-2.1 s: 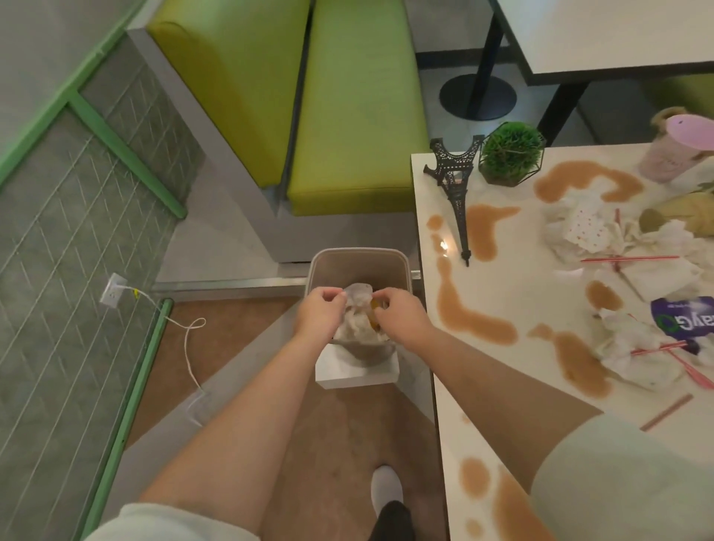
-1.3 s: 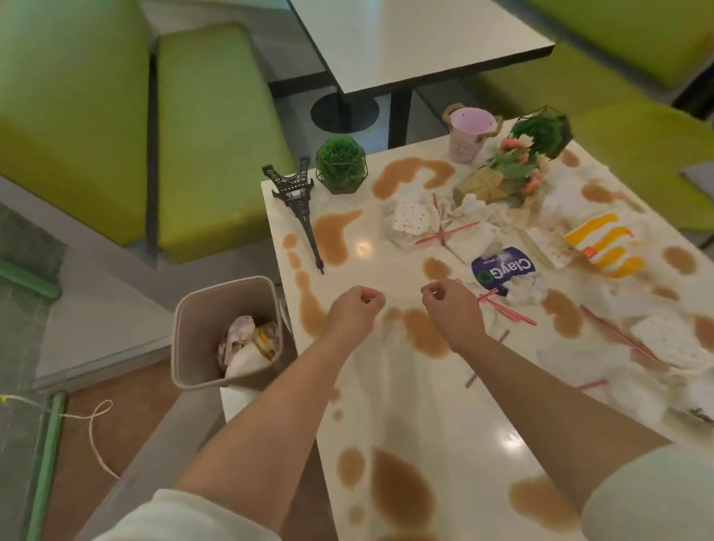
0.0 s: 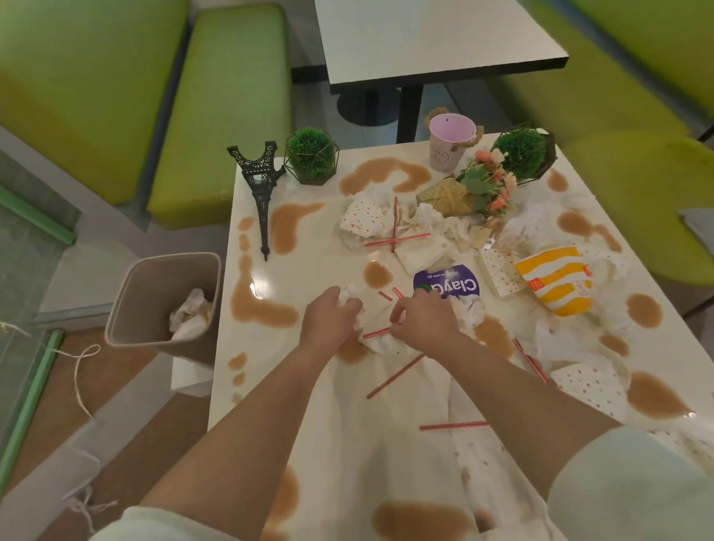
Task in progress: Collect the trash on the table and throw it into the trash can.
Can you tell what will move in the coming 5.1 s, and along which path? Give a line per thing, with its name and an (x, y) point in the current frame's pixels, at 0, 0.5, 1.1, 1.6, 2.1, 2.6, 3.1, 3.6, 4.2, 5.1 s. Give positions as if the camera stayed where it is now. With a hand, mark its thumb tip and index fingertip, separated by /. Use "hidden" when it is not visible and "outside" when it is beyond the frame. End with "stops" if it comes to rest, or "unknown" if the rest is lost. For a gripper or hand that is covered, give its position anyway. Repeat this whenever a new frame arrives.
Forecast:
small crumpled white tissue: (347, 299) (303, 293) (151, 299) (145, 303) hidden hidden hidden hidden hidden hidden
red straw: (382, 332) (354, 286) (213, 304) (173, 294) hidden hidden hidden hidden hidden hidden
white paper wrapper: (383, 335) (383, 335) (383, 335) (383, 335) (383, 335) (383, 335) (396, 318) (370, 299) (296, 287) (204, 318)
red straw: (429, 329) (429, 329) (429, 329) (429, 329) (429, 329) (421, 320) (413, 311) (411, 310) (335, 273) (190, 279)
red straw: (442, 335) (442, 335) (442, 335) (442, 335) (442, 335) (430, 327) (419, 320) (408, 313) (417, 328) (417, 328)
left hand: (353, 303)/(343, 313) (304, 302)/(310, 291) (167, 299)/(157, 298) (149, 289)/(154, 286) (215, 280)/(218, 283) (347, 311)/(347, 311) (388, 319)/(379, 304) (359, 297)/(351, 280) (280, 291)/(268, 267) (140, 295)/(146, 292)
right hand: (393, 321)/(391, 317) (363, 294)/(365, 292) (218, 294)/(220, 293) (192, 292)/(193, 281) (260, 283)/(253, 281) (389, 315)/(390, 312) (416, 320)/(420, 323) (433, 330)/(427, 331) (343, 297)/(343, 292) (181, 295)/(183, 290)

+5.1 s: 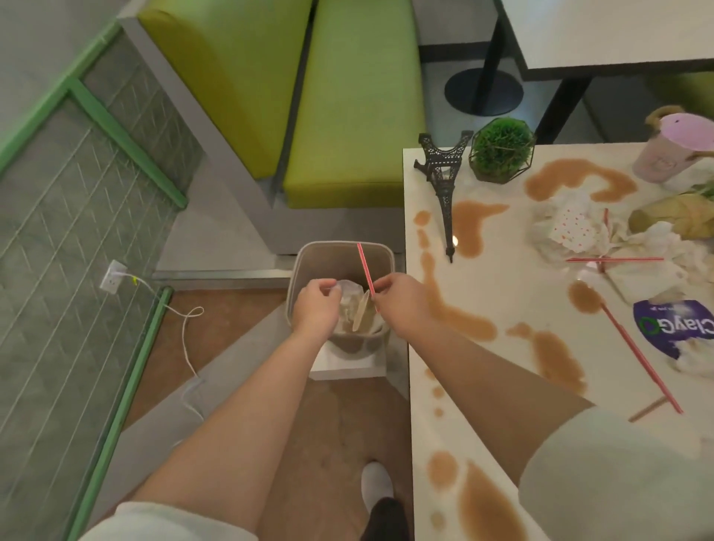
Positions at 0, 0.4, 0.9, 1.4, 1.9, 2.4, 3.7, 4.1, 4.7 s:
red straw: (366, 271) (366, 288) (365, 308) (365, 308) (365, 308) (365, 308) hidden hidden hidden
red straw: (652, 371) (652, 371) (652, 371) (652, 371) (681, 368) (646, 335) (350, 306) stops
red straw: (648, 409) (648, 409) (648, 409) (648, 409) (667, 419) (602, 331) hidden hidden (398, 310)
left hand: (334, 283)/(332, 280) (377, 283)/(379, 286) (532, 316)/(525, 321) (632, 382)/(619, 379) (632, 415)/(615, 413) (578, 339)/(571, 340) (340, 283)/(341, 281) (430, 276)/(427, 279) (557, 303)/(550, 306)
right hand: (378, 291)/(375, 285) (423, 296)/(419, 298) (581, 335)/(581, 341) (673, 392)/(670, 380) (684, 403)/(688, 393) (642, 365)/(648, 371) (382, 292)/(375, 284) (482, 276)/(477, 279) (642, 351)/(636, 356)

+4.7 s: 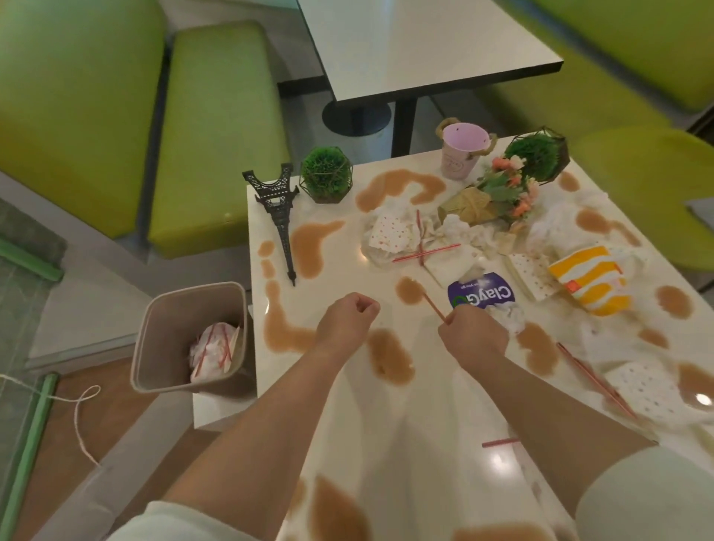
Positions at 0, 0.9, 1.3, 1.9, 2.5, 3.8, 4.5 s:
red straw: (436, 309) (456, 317) (443, 311) (297, 292) (195, 349) hidden hidden
crumpled white tissue: (508, 317) (508, 317) (493, 317) (331, 308) (210, 328) (225, 352) (225, 352)
crumpled white tissue: hidden hidden hidden (437, 239) (437, 239) (437, 239) (437, 222)
left hand: (375, 303)/(372, 307) (463, 311)/(461, 320) (450, 302)/(446, 307) (306, 315)/(299, 296) (185, 351)/(178, 343) (356, 251)/(353, 255) (384, 228)/(377, 228)
right hand: (453, 326)/(452, 331) (473, 328)/(472, 335) (503, 315)/(504, 311) (334, 301)/(341, 297) (217, 325)/(216, 319) (406, 253)/(407, 236) (441, 215)/(432, 209)

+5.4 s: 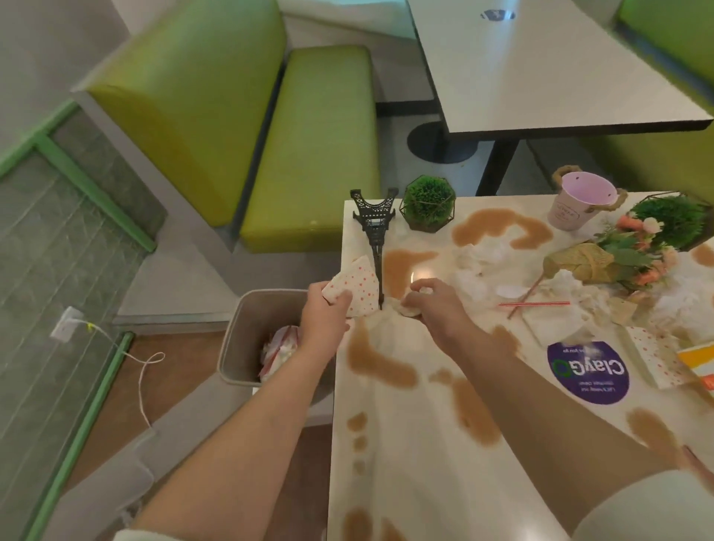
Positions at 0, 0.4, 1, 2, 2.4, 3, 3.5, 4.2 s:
polka-dot paper wrapper: (354, 286) (284, 325) (279, 336) (279, 336) (279, 336) (279, 336) hidden hidden
crumpled white tissue: (411, 303) (330, 320) (296, 327) (311, 337) (311, 337) (311, 337) hidden hidden
crumpled white tissue: (473, 290) (473, 290) (473, 290) (473, 290) (469, 291) (428, 296) (300, 318) (274, 342)
red straw: (533, 303) (533, 303) (533, 303) (533, 303) (513, 305) (465, 283) (351, 301) (299, 343)
left hand: (345, 291)/(335, 286) (272, 329)/(265, 327) (248, 326)/(251, 318) (463, 302)/(462, 285) (480, 313)/(479, 279) (430, 291)/(420, 287) (291, 315)/(286, 321) (268, 325)/(265, 321)
right hand: (403, 304)/(407, 291) (336, 299)/(327, 302) (282, 331)/(300, 307) (501, 301)/(497, 304) (536, 308)/(525, 298) (489, 293)/(482, 292) (361, 316)/(358, 310) (306, 336)/(302, 328)

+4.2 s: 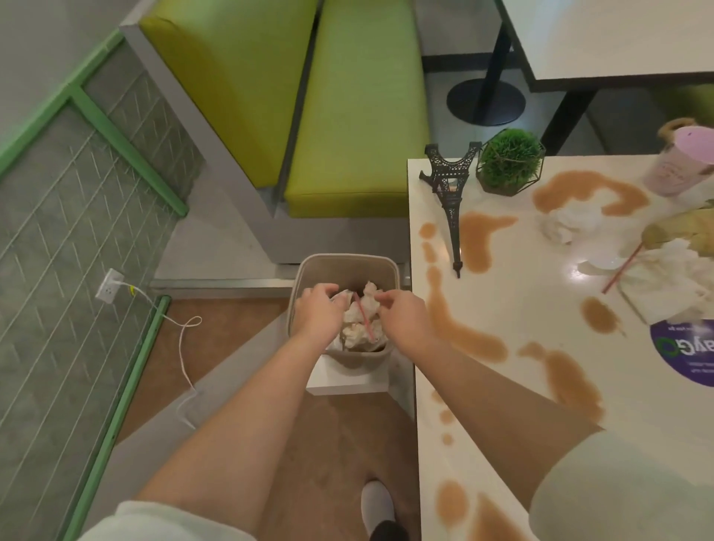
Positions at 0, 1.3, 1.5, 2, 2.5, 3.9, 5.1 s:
red straw: (623, 268) (614, 269) (606, 272) (649, 223) (585, 249) hidden hidden
crumpled white tissue: (572, 222) (572, 222) (572, 222) (583, 224) (538, 239) hidden hidden
left hand: (344, 289)/(336, 285) (561, 256)/(551, 261) (562, 248)/(554, 243) (575, 238)/(568, 212) (551, 238)/(532, 244) (386, 280)/(385, 275) (643, 275)/(628, 274)
right hand: (385, 303)/(378, 293) (626, 283)/(607, 278) (615, 293)/(615, 285) (688, 204)/(688, 199) (628, 220)/(628, 217) (434, 285)/(425, 275) (679, 264)/(678, 244)

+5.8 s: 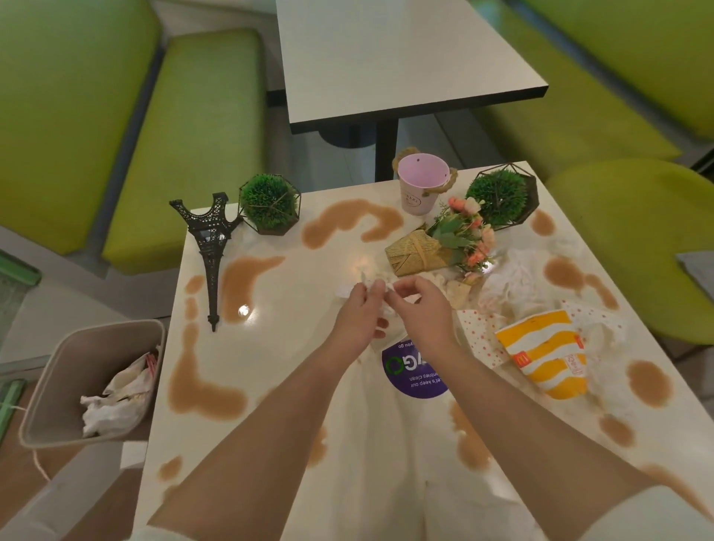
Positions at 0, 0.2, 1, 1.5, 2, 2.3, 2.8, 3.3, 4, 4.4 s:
crumpled white tissue: (382, 290) (374, 297) (247, 317) (90, 363) (90, 390) stops
flat cream paper wrapper: (393, 325) (388, 325) (294, 315) (165, 349) (134, 367) stops
white plastic spoon: (348, 292) (348, 292) (348, 292) (348, 292) (348, 292) (348, 292) (348, 292) (348, 292) (363, 295) (303, 285)
twisted white tissue: (437, 281) (437, 281) (437, 281) (437, 281) (437, 281) (437, 281) (437, 281) (409, 291) (407, 289) (378, 288)
left hand: (378, 278)/(381, 288) (359, 285)/(360, 298) (238, 328)/(235, 315) (84, 372)/(74, 359) (54, 368)/(63, 356) (114, 351)/(125, 348) (268, 317)/(275, 321) (343, 299)/(350, 294) (353, 296)/(355, 285) (301, 286)/(305, 287)
right hand: (386, 285)/(391, 286) (394, 303)/(399, 290) (307, 297)/(310, 290) (140, 350)/(152, 340) (108, 369)/(122, 355) (159, 344)/(161, 343) (327, 314)/(324, 316) (404, 302)/(413, 273) (410, 295)/(401, 288) (374, 286)/(379, 282)

